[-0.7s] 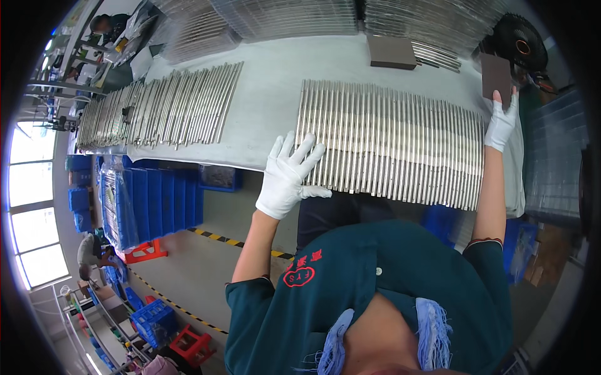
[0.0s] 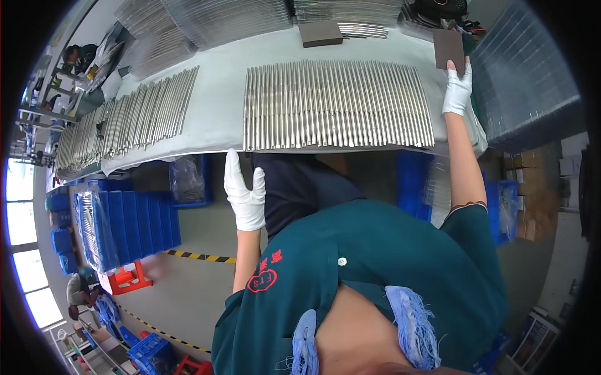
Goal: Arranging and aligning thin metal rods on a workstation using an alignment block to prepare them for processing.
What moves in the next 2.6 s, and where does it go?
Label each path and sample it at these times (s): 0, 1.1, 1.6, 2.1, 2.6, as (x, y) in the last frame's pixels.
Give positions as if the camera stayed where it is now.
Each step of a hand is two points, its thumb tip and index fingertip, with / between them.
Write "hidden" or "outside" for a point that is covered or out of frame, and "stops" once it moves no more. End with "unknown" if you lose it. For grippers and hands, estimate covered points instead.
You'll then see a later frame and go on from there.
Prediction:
dark brown rectangular alignment block: (449, 51) (441, 66) (438, 67) (440, 59) (353, 73)
left hand: (267, 170)/(234, 150) (289, 194)/(279, 180) (271, 202)/(262, 193) (276, 189)/(270, 178) (267, 199)/(260, 189)
right hand: (446, 59)/(463, 56) (443, 74)/(456, 69) (440, 76)/(455, 70) (440, 69)/(456, 63) (405, 89)/(392, 31)

